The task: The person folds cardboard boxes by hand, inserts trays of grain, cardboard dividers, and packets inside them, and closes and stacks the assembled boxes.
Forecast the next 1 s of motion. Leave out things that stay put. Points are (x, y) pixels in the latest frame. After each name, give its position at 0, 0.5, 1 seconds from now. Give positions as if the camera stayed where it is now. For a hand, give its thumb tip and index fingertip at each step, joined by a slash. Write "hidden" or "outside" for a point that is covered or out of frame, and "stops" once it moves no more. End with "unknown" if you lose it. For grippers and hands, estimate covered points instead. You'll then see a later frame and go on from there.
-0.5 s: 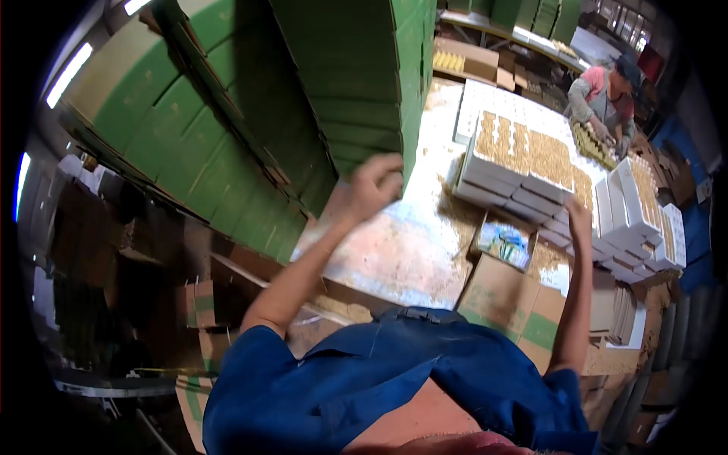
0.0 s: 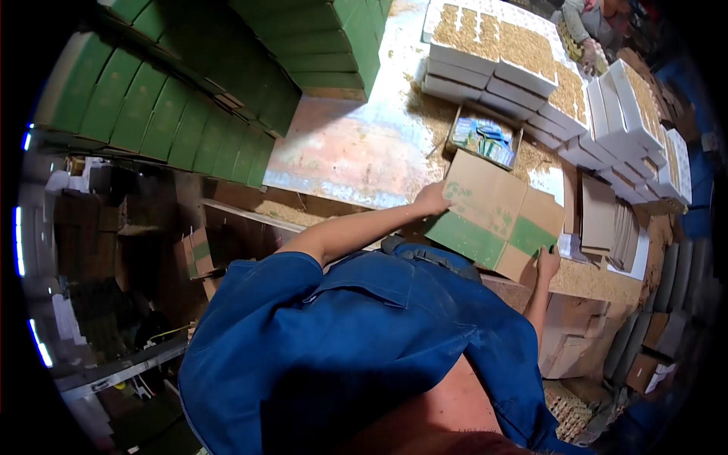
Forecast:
flattened brown cardboard box with green stripe: (496, 218) (527, 197) (529, 213)
left hand: (453, 202)/(451, 186) (457, 180)/(461, 168) (470, 182)/(470, 184)
right hand: (543, 245)/(550, 240) (597, 235)/(592, 223) (603, 218)/(598, 215)

